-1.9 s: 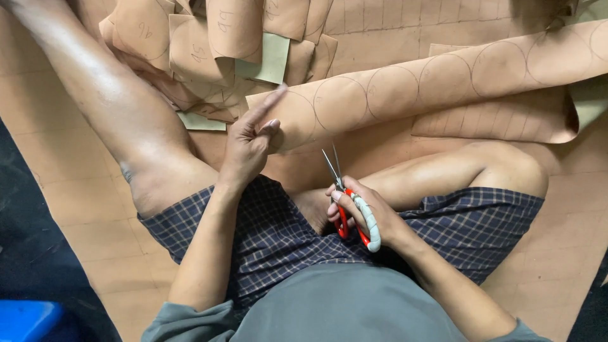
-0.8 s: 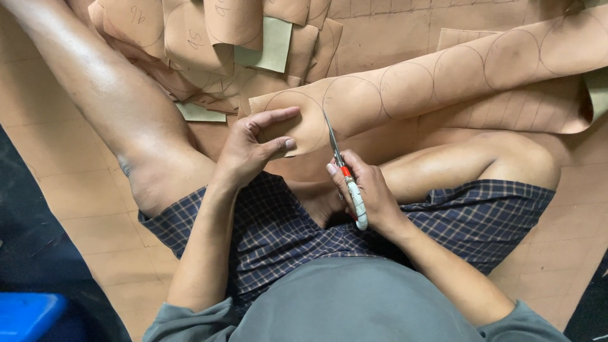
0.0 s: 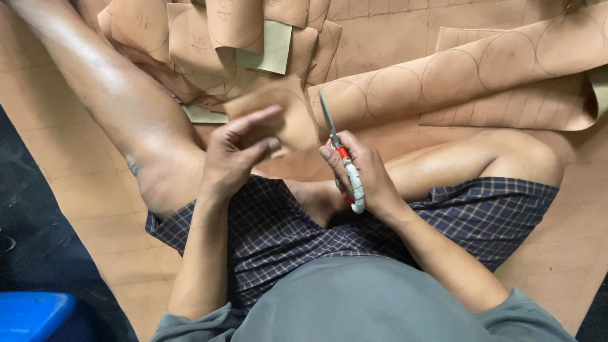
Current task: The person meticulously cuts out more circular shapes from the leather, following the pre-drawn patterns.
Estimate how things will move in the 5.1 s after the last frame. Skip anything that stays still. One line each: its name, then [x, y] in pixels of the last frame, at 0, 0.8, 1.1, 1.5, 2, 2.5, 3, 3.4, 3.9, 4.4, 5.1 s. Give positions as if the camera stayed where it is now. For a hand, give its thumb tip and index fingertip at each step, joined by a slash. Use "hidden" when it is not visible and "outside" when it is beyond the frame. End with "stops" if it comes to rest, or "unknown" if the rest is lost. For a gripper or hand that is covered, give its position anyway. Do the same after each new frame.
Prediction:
red-handled scissors: [341, 152] [378, 167] [359, 173] [351, 164] [350, 165] [348, 159] [347, 152] [368, 137] [379, 163] [364, 165] [356, 163]
long leather strip with drawn circles: [461, 72] [472, 72] [453, 66] [442, 67] [440, 68] [442, 70] [451, 73] [464, 70] [467, 72] [458, 81] [449, 80]
leather square with drawn circle: [275, 117] [153, 36] [153, 36] [153, 36] [153, 36] [153, 36] [153, 36] [153, 36] hidden hidden hidden
leather square with drawn circle: hidden hidden hidden hidden hidden hidden [308, 127] [225, 51] [177, 26] stops
left hand: [284, 145]/[279, 108] [339, 122]/[353, 117] [302, 116]/[313, 100] [307, 120]/[309, 96] [301, 125]/[306, 96] [303, 132]/[309, 102] [303, 147]/[314, 119] [242, 88]/[191, 55] [353, 122]/[366, 118] [319, 122]/[327, 92] [310, 126]/[316, 101]
right hand: [324, 147]/[328, 158] [367, 160]/[357, 165] [342, 168]/[342, 177] [335, 156]/[337, 173] [334, 159]/[337, 170] [333, 154]/[337, 171] [328, 147]/[333, 163] [351, 127]/[354, 140] [370, 153]/[359, 159] [347, 159]/[345, 169] [341, 155]/[341, 171]

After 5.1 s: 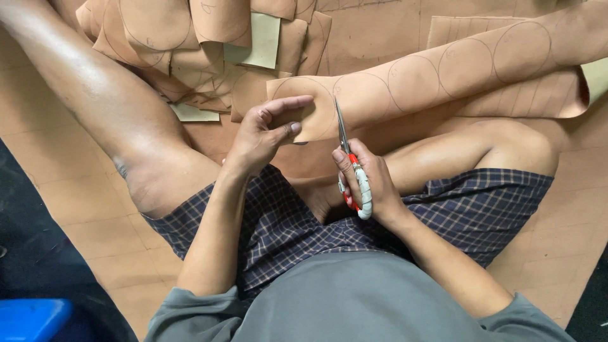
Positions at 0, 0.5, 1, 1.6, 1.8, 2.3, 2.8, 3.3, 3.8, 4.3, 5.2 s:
red-handled scissors: [350, 159] [350, 154] [375, 129] [379, 160] [355, 175] [348, 156] [347, 161] [344, 156] [342, 149] [357, 133] [358, 166]
long leather strip with drawn circles: [442, 72] [444, 71] [460, 68] [460, 67] [453, 57] [438, 59] [431, 64] [430, 62] [436, 60] [455, 57] [464, 60]
leather square with drawn circle: hidden [304, 115] [159, 51] [154, 34] stops
leather square with drawn circle: hidden hidden hidden hidden hidden hidden hidden hidden [294, 113] [205, 75] [243, 72]
left hand: [302, 123]/[307, 96] [302, 131]/[310, 105] [224, 94]/[175, 66] [331, 110]/[347, 101] [294, 108]/[309, 89] [317, 110]/[313, 89] [311, 117]/[309, 89] [307, 124]/[308, 97] [306, 131]/[306, 103] [227, 97]/[187, 65] [319, 128]/[318, 97]
right hand: [333, 151]/[334, 167] [332, 148]/[335, 161] [359, 120]/[358, 127] [374, 154]/[358, 152] [347, 169]/[338, 178] [332, 149]/[336, 164] [330, 157]/[334, 165] [327, 151]/[330, 164] [324, 145]/[329, 159] [334, 130]/[342, 135] [344, 161]/[344, 176]

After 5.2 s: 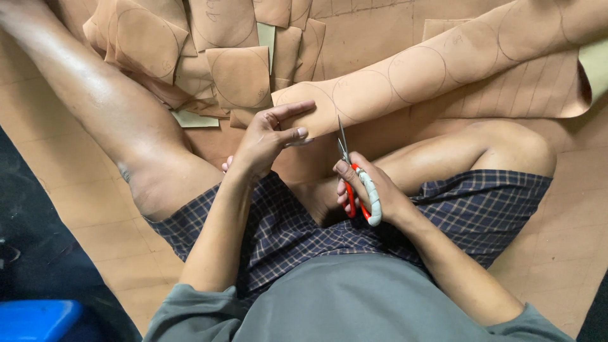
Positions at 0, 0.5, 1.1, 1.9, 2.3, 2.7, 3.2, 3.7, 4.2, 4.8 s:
red-handled scissors: [351, 168] [350, 162] [348, 159] [368, 119] [375, 134] [356, 161] [342, 156] [339, 155] [335, 153] [330, 158]
long leather strip with drawn circles: [442, 63] [420, 66] [417, 63] [466, 55] [466, 55] [471, 54] [449, 56] [434, 60] [435, 60] [443, 59]
leather square with drawn circle: hidden hidden [294, 113] [140, 64] [121, 46] stops
left hand: [311, 131]/[311, 101] [305, 124]/[301, 98] [302, 131]/[300, 104] [212, 93]/[153, 79] [352, 125]/[357, 107] [290, 117]/[294, 96] [297, 119]/[295, 94] [293, 123]/[292, 94] [291, 129]/[291, 99] [284, 150]/[288, 121]
right hand: [336, 163]/[338, 178] [334, 160]/[339, 171] [331, 157]/[334, 165] [352, 110]/[350, 117] [358, 125]/[356, 129] [341, 156]/[335, 157] [324, 150]/[327, 161] [322, 150]/[325, 165] [319, 150]/[321, 160] [313, 155]/[318, 162]

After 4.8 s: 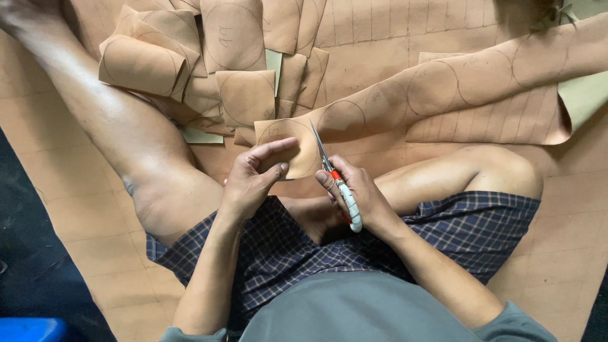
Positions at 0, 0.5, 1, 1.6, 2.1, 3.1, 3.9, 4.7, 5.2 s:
red-handled scissors: [333, 175] [351, 158] [365, 184] [346, 178] [342, 176] [337, 181] [354, 164] [372, 159] [355, 167]
long leather strip with drawn circles: [442, 86] [445, 84] [476, 82] [450, 85] [430, 92] [425, 96] [450, 91] [451, 97] [435, 82]
leather square with drawn circle: [288, 147] [158, 99] [180, 97] [180, 97] [180, 97] [180, 97] [180, 97] hidden hidden
leather square with drawn circle: hidden hidden hidden hidden hidden [290, 146] [192, 110] [164, 102] [164, 102]
left hand: [290, 166]/[294, 138] [225, 130]/[187, 104] [331, 134]/[342, 129] [303, 140]/[306, 127] [292, 144]/[293, 115] [294, 155]/[293, 131] [233, 127]/[185, 104] [324, 141]/[326, 134] [311, 133]/[315, 119]
right hand: [318, 171]/[321, 179] [332, 155]/[333, 160] [352, 179]/[345, 182] [333, 170]/[331, 180] [326, 174]/[328, 177] [321, 178]/[328, 193] [336, 160]/[336, 161] [361, 149]/[355, 149] [344, 159]/[339, 169]

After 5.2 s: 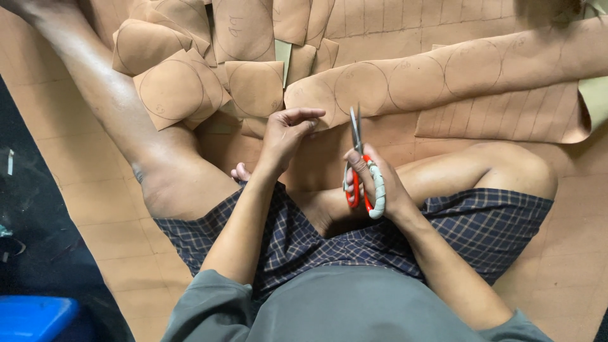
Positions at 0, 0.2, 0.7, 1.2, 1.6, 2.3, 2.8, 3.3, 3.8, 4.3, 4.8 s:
red-handled scissors: [361, 160] [348, 170] [345, 171] [342, 170] [338, 167] [348, 164] [380, 150] [351, 178] [340, 167] [336, 173] [335, 166]
long leather strip with drawn circles: [447, 73] [448, 74] [432, 82] [426, 85] [429, 88] [446, 85] [457, 85] [422, 89] [407, 91] [402, 95] [403, 96]
leather square with drawn circle: hidden hidden hidden hidden [295, 139] [264, 128] [173, 90] stops
left hand: [318, 124]/[322, 110] [313, 127]/[318, 107] [299, 133]/[299, 108] [296, 140]/[295, 116] [296, 151]/[294, 127] [270, 146]/[258, 118] [339, 146]/[344, 106] [301, 139]/[298, 121] [296, 141]/[292, 115] [295, 132]/[290, 113] [295, 142]/[292, 120]
right hand: [349, 151]/[344, 161] [333, 160]/[335, 176] [331, 167]/[335, 180] [326, 165]/[328, 178] [323, 166]/[322, 176] [331, 159]/[332, 163] [370, 138]/[363, 140] [339, 170]/[332, 182] [322, 163]/[325, 174] [322, 171]/[326, 181] [319, 163]/[320, 173]

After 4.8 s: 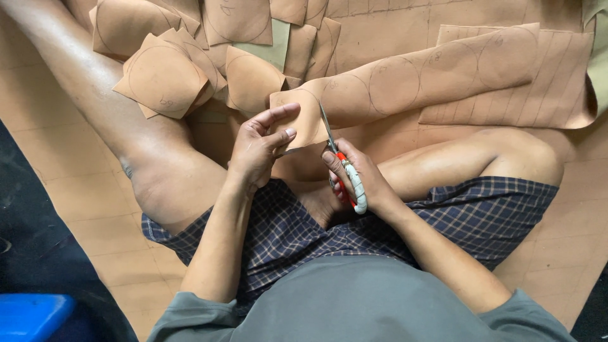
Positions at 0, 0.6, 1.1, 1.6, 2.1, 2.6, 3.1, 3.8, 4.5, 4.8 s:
red-handled scissors: [339, 157] [339, 160] [351, 147] [367, 159] [368, 175] [365, 175] [378, 164] [397, 144] [349, 150] [350, 155]
long leather strip with drawn circles: [409, 82] [415, 77] [422, 82] [422, 82] [422, 82] [422, 82] [422, 82] [425, 80] [383, 84] [384, 85]
leather square with drawn circle: hidden [300, 123] [291, 111] [199, 30] stops
left hand: [296, 132]/[292, 108] [298, 135]/[298, 110] [295, 133]/[289, 101] [303, 281]/[289, 285] [321, 297]/[324, 296] [321, 287]/[324, 291] [305, 239]/[304, 244] [334, 115]/[309, 97] [321, 117]/[305, 103] [318, 117]/[302, 103]
right hand: [323, 154]/[323, 164] [322, 156]/[323, 169] [333, 140]/[336, 150] [350, 157]/[356, 164] [354, 172]/[352, 173] [351, 177]/[350, 175] [361, 167]/[359, 163] [378, 144]/[382, 144] [330, 146]/[335, 157] [335, 151]/[338, 167]

